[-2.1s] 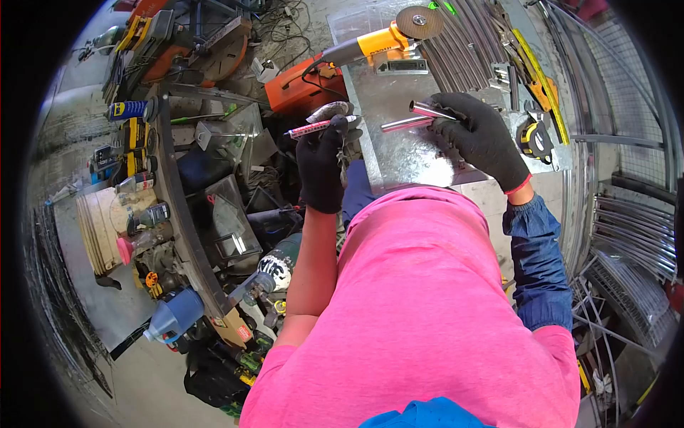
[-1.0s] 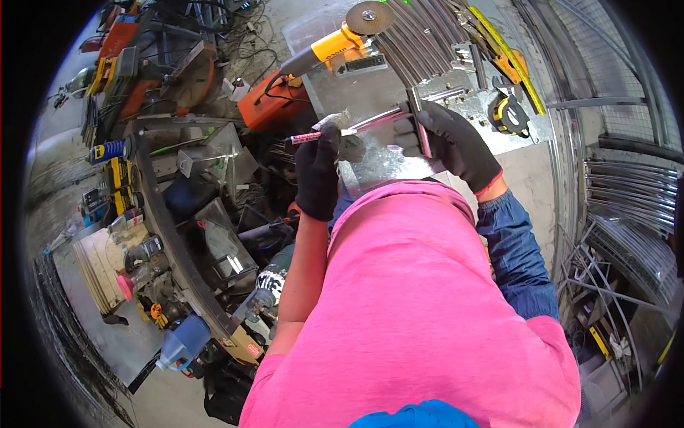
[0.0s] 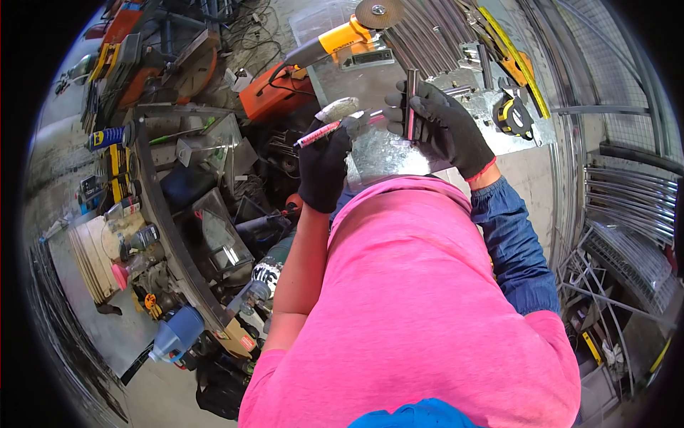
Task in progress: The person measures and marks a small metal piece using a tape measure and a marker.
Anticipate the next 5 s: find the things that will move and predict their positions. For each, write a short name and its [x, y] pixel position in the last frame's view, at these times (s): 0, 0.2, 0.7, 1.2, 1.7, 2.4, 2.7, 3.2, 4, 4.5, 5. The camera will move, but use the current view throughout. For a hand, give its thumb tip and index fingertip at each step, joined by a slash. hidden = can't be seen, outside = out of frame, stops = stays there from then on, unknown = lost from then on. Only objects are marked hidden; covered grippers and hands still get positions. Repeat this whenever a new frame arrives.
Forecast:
white marker with red label: [327, 129] [334, 105] [357, 91] [358, 92] [359, 91] [358, 91] [357, 91] [356, 93] stops
left hand: [351, 132]/[353, 110] [355, 107]/[360, 94] [374, 94]/[384, 80] [383, 99]/[388, 86] [380, 107]/[389, 90] [380, 97]/[385, 84] [377, 109]/[391, 87] [379, 104]/[389, 89] [382, 101]/[392, 89] [379, 99]/[387, 82] [380, 101]/[386, 85]
right hand: [420, 100]/[401, 91] [412, 103]/[393, 92] [409, 105]/[391, 93] [406, 110]/[387, 97] stops

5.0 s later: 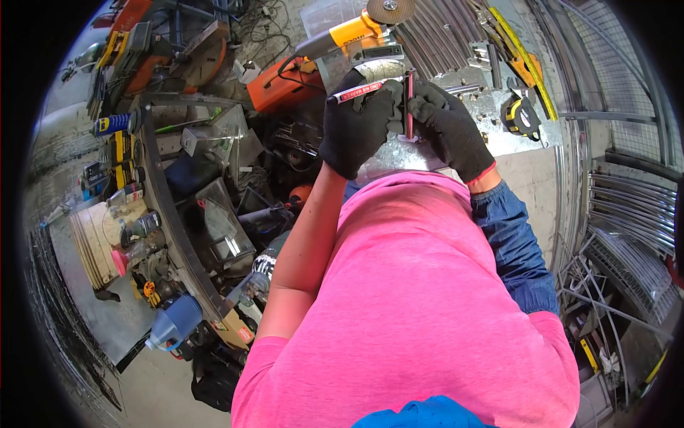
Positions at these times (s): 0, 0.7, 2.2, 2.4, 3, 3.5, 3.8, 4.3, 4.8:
white marker with red label: [369, 88] [368, 86] [359, 80] [358, 78] [358, 79] [351, 77] [354, 82] [361, 88] [363, 89]
short shiny steel tube: [409, 105] [410, 104] [411, 100] [411, 100] [411, 99] [414, 94] [415, 97] [418, 98] [421, 96]
left hand: [389, 93]/[396, 77] [391, 93]/[397, 85] [385, 83]/[389, 81] [390, 85]/[389, 89] [395, 87]/[393, 92] [382, 83]/[391, 80] [382, 92]/[391, 81] [398, 95]/[396, 84] [403, 99]/[402, 91]

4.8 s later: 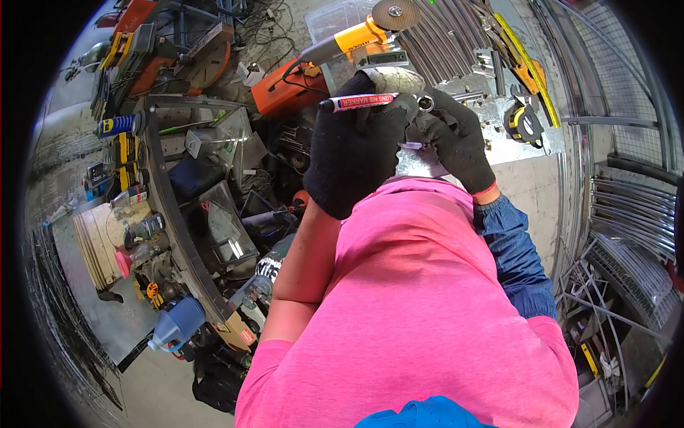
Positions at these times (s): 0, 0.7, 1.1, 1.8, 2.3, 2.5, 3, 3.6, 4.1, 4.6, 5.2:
white marker with red label: [369, 101] [364, 97] [356, 100] [359, 110] [351, 106] [352, 110] [358, 84] [386, 77] [374, 14] [373, 12] [362, 19]
short shiny steel tube: [425, 106] [424, 105] [429, 124] [431, 134] [431, 133] [432, 135] [418, 116] [409, 108] [402, 45] [401, 44] [409, 45]
left hand: [408, 111]/[407, 103] [398, 110]/[407, 88] [398, 110]/[401, 113] [410, 112]/[411, 116] [403, 121]/[407, 109] [407, 122]/[412, 112] [370, 118]/[388, 106] [392, 89]/[404, 100] [384, 25]/[396, 35] [386, 29]/[396, 33] [386, 34]/[386, 41]
right hand: [424, 121]/[417, 95] [425, 119]/[416, 94] [429, 118]/[416, 92] [426, 129]/[426, 99] [424, 129]/[426, 99] [426, 122]/[420, 96] [410, 130]/[404, 116] [418, 121]/[400, 98] [417, 53]/[412, 23] [418, 52]/[411, 21] [427, 51]/[396, 31]

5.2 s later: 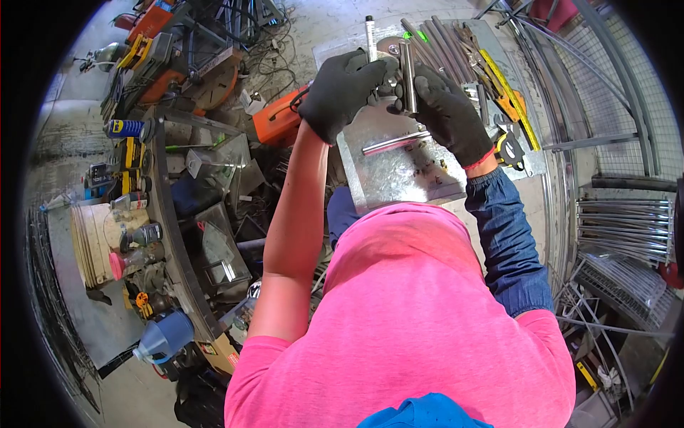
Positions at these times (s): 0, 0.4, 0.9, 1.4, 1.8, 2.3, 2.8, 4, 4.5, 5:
white marker with red label: [372, 53] [340, 63] [326, 70] [362, 100] [363, 97] [362, 96] [362, 93] [373, 102] [369, 100] [368, 96]
left hand: [391, 67]/[389, 73] [359, 68]/[368, 74] [336, 72]/[365, 83] [394, 102]/[400, 91] [393, 121]/[399, 109] [389, 124]/[396, 111] [393, 125]/[403, 106] [402, 119]/[409, 102] [396, 127]/[400, 104] [398, 111]/[403, 102]
right hand: [423, 81]/[398, 65] [434, 75]/[405, 64] [426, 89]/[412, 66] [415, 108]/[415, 66] [419, 103]/[420, 68] [422, 104]/[420, 67] [423, 103]/[417, 70] [425, 98]/[421, 68] [424, 103]/[421, 71] [430, 103]/[420, 71]

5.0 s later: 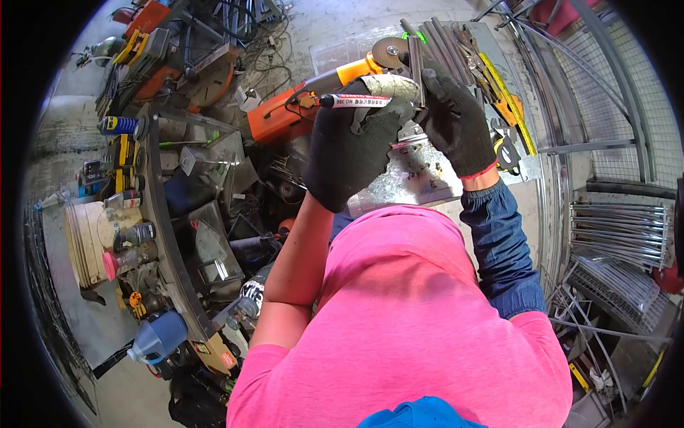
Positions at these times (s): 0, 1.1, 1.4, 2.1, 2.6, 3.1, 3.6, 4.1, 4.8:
white marker with red label: [366, 102] [367, 104] [359, 104] [361, 118] [370, 126] [370, 116] [369, 109] [370, 116] [372, 114]
left hand: [396, 118]/[401, 109] [390, 128]/[397, 113] [392, 120]/[393, 101] [394, 121]/[390, 94] [406, 117]/[404, 93] [408, 114]/[405, 88] [405, 111]/[405, 87] [402, 120]/[407, 98] [401, 117]/[401, 94]
right hand: [428, 108]/[419, 75] [429, 114]/[422, 74] [421, 109]/[421, 77] [412, 98]/[409, 67] [414, 110]/[421, 69] [410, 107]/[414, 67] [411, 103]/[410, 70] [413, 104]/[409, 73] [415, 107]/[406, 72]

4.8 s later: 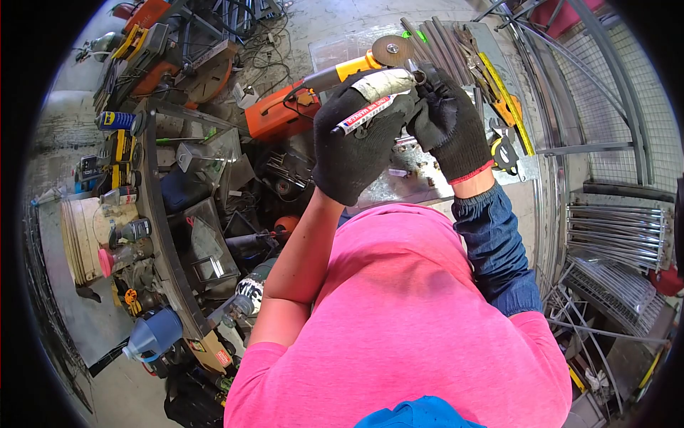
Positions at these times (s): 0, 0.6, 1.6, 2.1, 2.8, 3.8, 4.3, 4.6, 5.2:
white marker with red label: [371, 110] [368, 108] [343, 90] [356, 82] [358, 84] [323, 110] [364, 128] [357, 140] [350, 122]
short shiny steel tube: [417, 73] [416, 72] [422, 69] [420, 72] [419, 72] [442, 86] [443, 94] [435, 113] [420, 129]
left hand: [400, 114]/[401, 91] [399, 112]/[397, 88] [363, 94]/[366, 112] [381, 97]/[379, 117] [391, 107]/[396, 106] [332, 101]/[343, 86] [379, 122]/[382, 104] [378, 126]/[383, 108] [383, 125]/[386, 112]
right hand: [414, 105]/[406, 69] [409, 93]/[407, 75] [421, 68]/[409, 67] [411, 65]/[410, 76] [412, 73]/[403, 65] [452, 86]/[435, 76] [449, 96]/[436, 82] [439, 121]/[434, 99] [430, 152]/[431, 100]

